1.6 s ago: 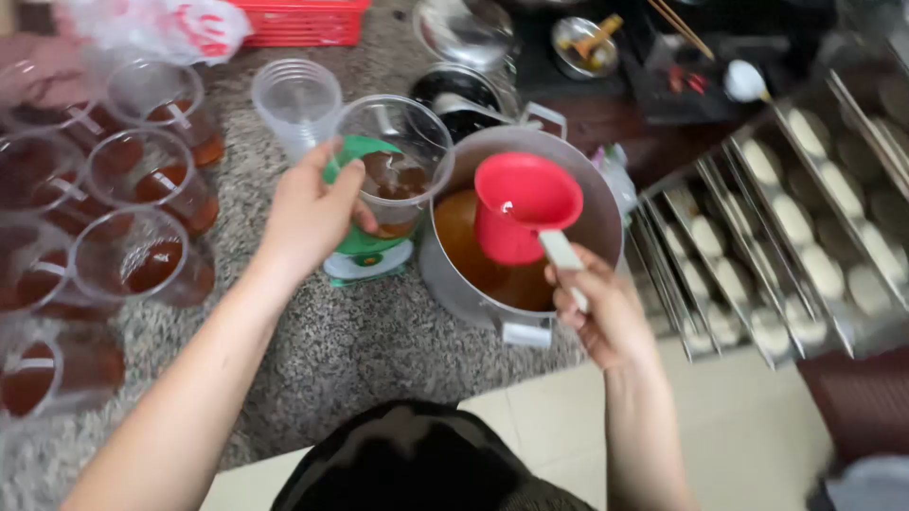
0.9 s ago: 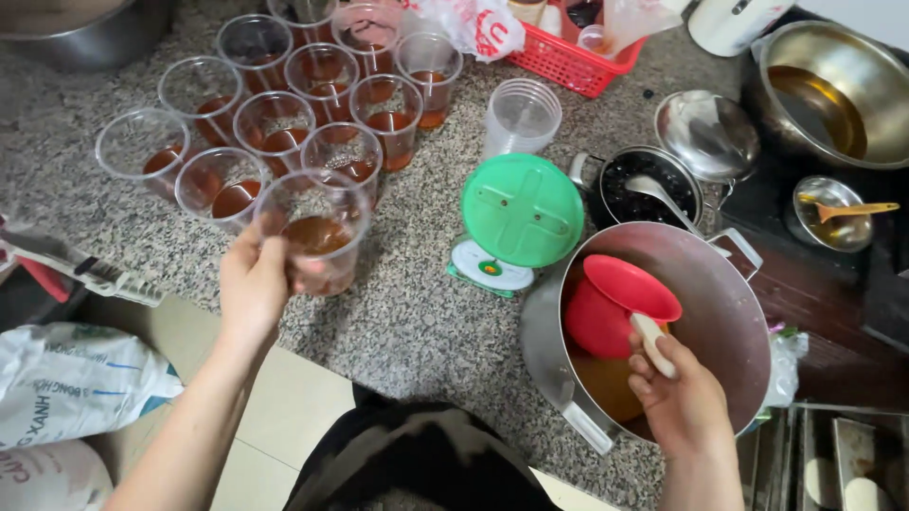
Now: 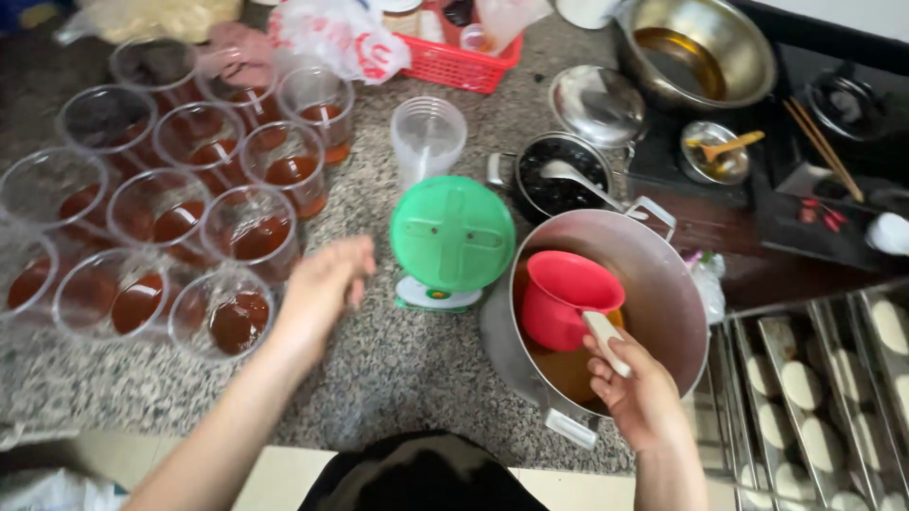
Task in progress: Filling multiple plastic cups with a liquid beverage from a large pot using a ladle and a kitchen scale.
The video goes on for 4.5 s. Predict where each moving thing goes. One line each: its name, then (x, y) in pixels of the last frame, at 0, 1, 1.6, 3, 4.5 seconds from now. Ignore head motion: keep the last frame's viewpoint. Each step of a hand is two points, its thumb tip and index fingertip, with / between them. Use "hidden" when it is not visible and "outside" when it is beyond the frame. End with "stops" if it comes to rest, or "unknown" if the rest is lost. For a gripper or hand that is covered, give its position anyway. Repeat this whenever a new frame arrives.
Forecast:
red ladle with white handle: (570, 299) (576, 320) (563, 319) (580, 319) (619, 315)
large aluminium pot: (596, 315) (596, 315) (596, 315) (594, 300) (609, 293)
clear plastic cup: (428, 139) (430, 126) (478, 154) (450, 180) (450, 180)
left hand: (356, 255)/(370, 246) (404, 110)/(399, 118) (430, 133)/(445, 119) (496, 276)/(505, 240) (507, 261)/(495, 218)
right hand: (615, 344)/(598, 320) (601, 359)/(620, 344) (595, 357)/(608, 337) (618, 356)/(621, 340) (742, 396)/(729, 384)

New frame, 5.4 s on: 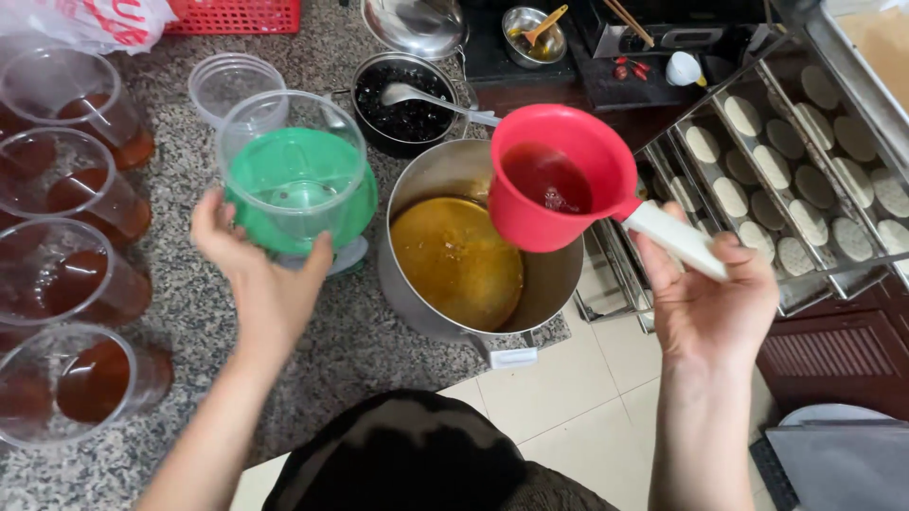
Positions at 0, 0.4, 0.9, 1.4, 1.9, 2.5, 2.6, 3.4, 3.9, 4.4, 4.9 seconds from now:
red ladle with white handle: (562, 179) (556, 149) (522, 112) (480, 89) (493, 95) (494, 108) (494, 108) (488, 112) (479, 113) (471, 117) (471, 117)
clear plastic cup: (295, 170) (334, 156) (359, 156) (362, 149) (368, 154) stops
left hand: (322, 237)/(212, 189) (354, 223)/(265, 144) (374, 219)/(299, 143) (381, 217)/(306, 138) (334, 217)/(278, 137) (276, 194)/(239, 133) (277, 194)/(241, 133) (278, 197)/(244, 140) (279, 197)/(247, 141) (280, 195)/(247, 140) (284, 194)/(255, 140)
right hand: (730, 244)/(721, 251) (737, 245)/(734, 252) (691, 246)/(728, 245) (626, 220)/(672, 219) (654, 207)/(699, 203) (645, 192)/(693, 186) (642, 192)/(692, 185) (634, 176)/(680, 175) (624, 170)/(670, 168) (611, 179)/(655, 181) (611, 178)/(650, 192)

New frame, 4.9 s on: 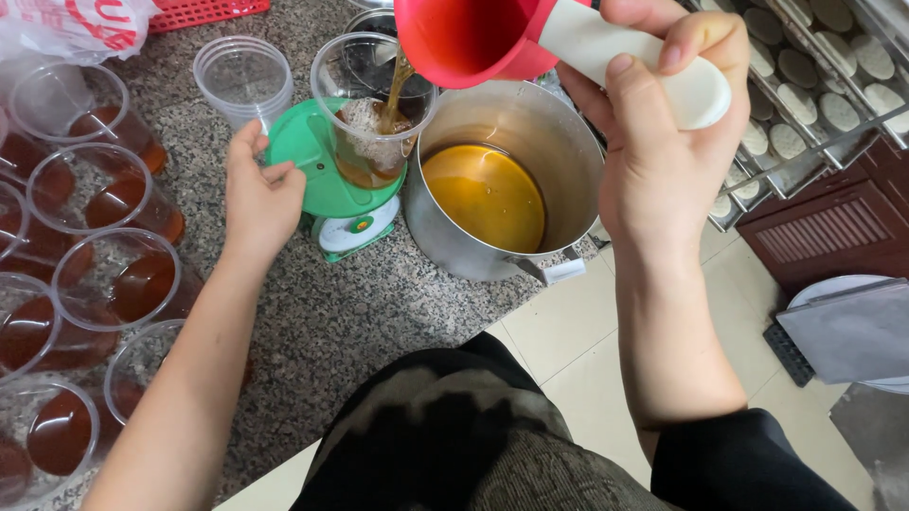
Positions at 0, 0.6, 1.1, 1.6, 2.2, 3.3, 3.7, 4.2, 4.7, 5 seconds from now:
red ladle with white handle: (483, 28) (476, 30) (473, 31) (528, 28) (532, 121) (486, 115) (468, 131) (485, 134) (510, 129) (507, 130)
clear plastic cup: (374, 106) (374, 106) (374, 106) (374, 106) (361, 109) outside outside (114, 363) (168, 138) (183, 137)
left hand: (292, 172)/(252, 123) (292, 172)/(253, 124) (294, 171)/(254, 125) (297, 134)/(287, 111) (335, 106)/(306, 74) outside outside (65, 440)/outside (151, 159)/(103, 140) (183, 158)/(143, 137)
right hand: (627, 60)/(669, 63) (618, 62)/(661, 64) (622, 59)/(664, 60) (719, 72)/(737, 57) (676, 166)/(665, 152) (633, 100)/(635, 106) (600, 101)/(596, 100) (620, 117)/(627, 115) (652, 145)/(661, 149) (643, 158)/(651, 163)

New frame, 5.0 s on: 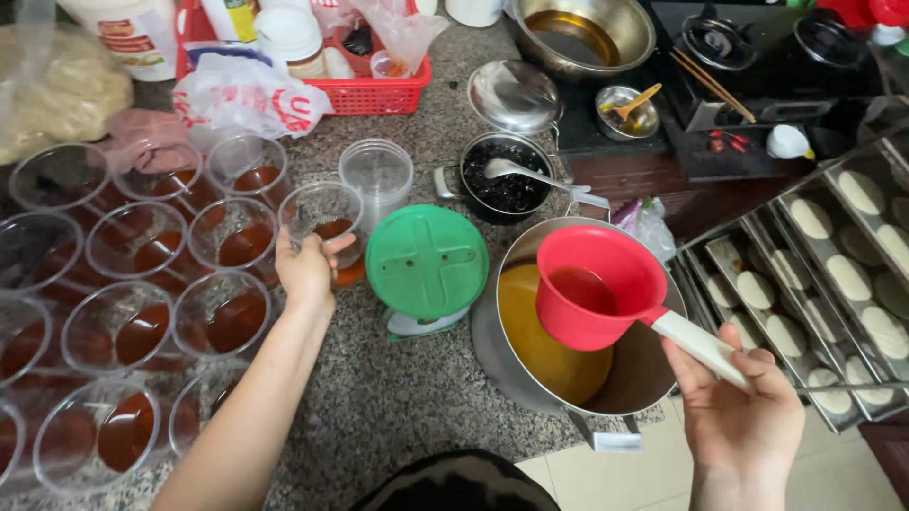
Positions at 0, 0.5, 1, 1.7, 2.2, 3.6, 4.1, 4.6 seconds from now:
red ladle with white handle: (599, 285) (600, 279) (601, 285) (603, 299) (618, 313) (614, 325) (613, 326) (633, 328)
green kitchen scale: (426, 267) (426, 267) (426, 267) (418, 276) (419, 270) (425, 271) (446, 278) (446, 278)
clear plastic cup: (322, 227) (333, 202) (327, 179) (311, 186) stops
left hand: (316, 237)/(294, 214) (329, 217)/(304, 198) (331, 195)/(358, 206) (378, 286)/(387, 278) (396, 326)/(388, 321) (405, 322)/(390, 302) (376, 312)/(385, 284) (381, 187)/(384, 187)
right hand: (743, 356)/(752, 366) (739, 354)/(743, 359) (736, 359)/(740, 359) (733, 378)/(739, 377) (749, 399)/(756, 396) (737, 398)/(745, 397) (734, 406)/(744, 400) (756, 419)/(774, 419)

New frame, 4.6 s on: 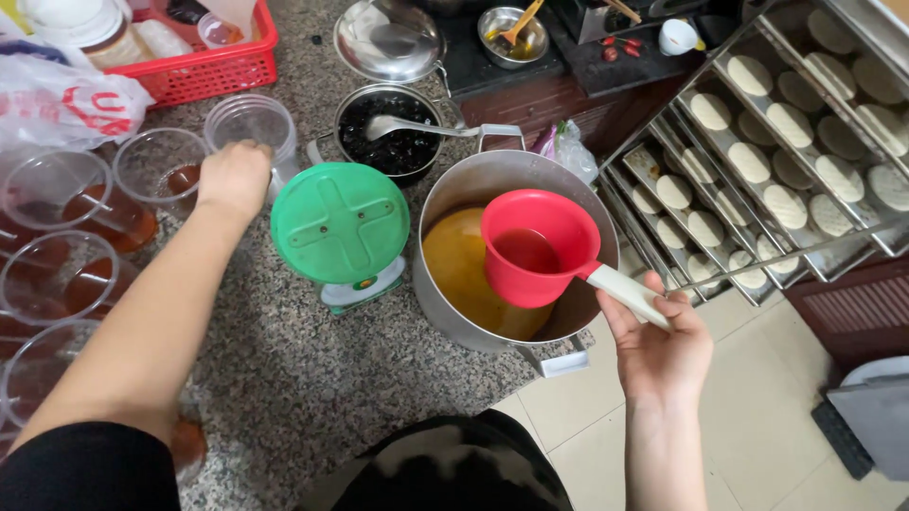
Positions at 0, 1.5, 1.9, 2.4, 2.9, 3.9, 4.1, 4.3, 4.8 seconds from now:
red ladle with white handle: (540, 247) (473, 91) (415, 99) (365, 93) (528, 190) (456, 274) (472, 259) (517, 223) (526, 148)
clear plastic cup: (253, 136) (361, 191) (356, 192) (348, 199) stops
clear plastic cup: hidden (250, 181) (250, 181) (250, 181) (270, 167) (238, 135) (214, 97) (186, 92) (140, 252)
left hand: (257, 161)/(261, 161) (330, 229)/(340, 211) (330, 230)/(338, 213) (257, 193)/(245, 173) (257, 203)/(267, 188) (235, 159)/(233, 161) (214, 134)/(213, 133) (121, 107)/(138, 94) (117, 295)/(119, 280)
right hand: (660, 303)/(675, 299) (612, 226)/(663, 222) (494, 240)/(523, 256) (450, 300)/(468, 336) (645, 261)/(678, 255) (520, 300)/(529, 293) (574, 289)/(589, 284) (644, 284)/(667, 281) (701, 237)/(758, 236)

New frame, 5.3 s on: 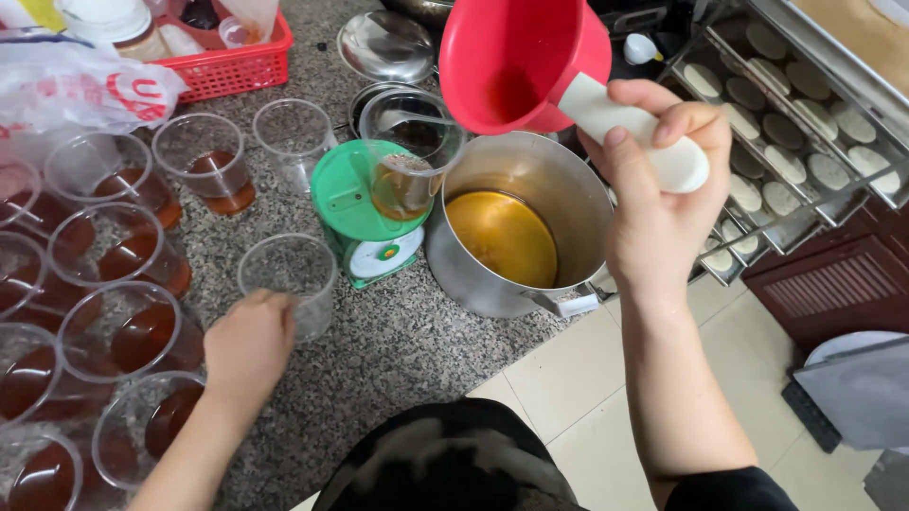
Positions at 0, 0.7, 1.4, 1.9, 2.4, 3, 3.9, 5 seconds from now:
red ladle with white handle: (523, 60) (463, 78) (499, 95) (678, 186) (639, 272) (612, 296) (596, 257) (587, 242)
large aluminium pot: (520, 224) (520, 224) (520, 224) (520, 224) (520, 216) (576, 177) (555, 138) (558, 125)
left hand: (287, 315)/(289, 308) (294, 344)/(271, 286) (406, 370)/(384, 328) (498, 284)/(501, 300) (510, 302)/(515, 292) (531, 276)/(501, 235) (506, 245)/(475, 195) (504, 237)/(455, 168)
right hand: (619, 135)/(661, 136) (505, 187)/(527, 201) (627, 163)/(662, 163) (790, 282)/(793, 289) (746, 310)/(753, 309) (713, 308)/(721, 300) (685, 261)/(694, 256) (680, 258)/(685, 249)

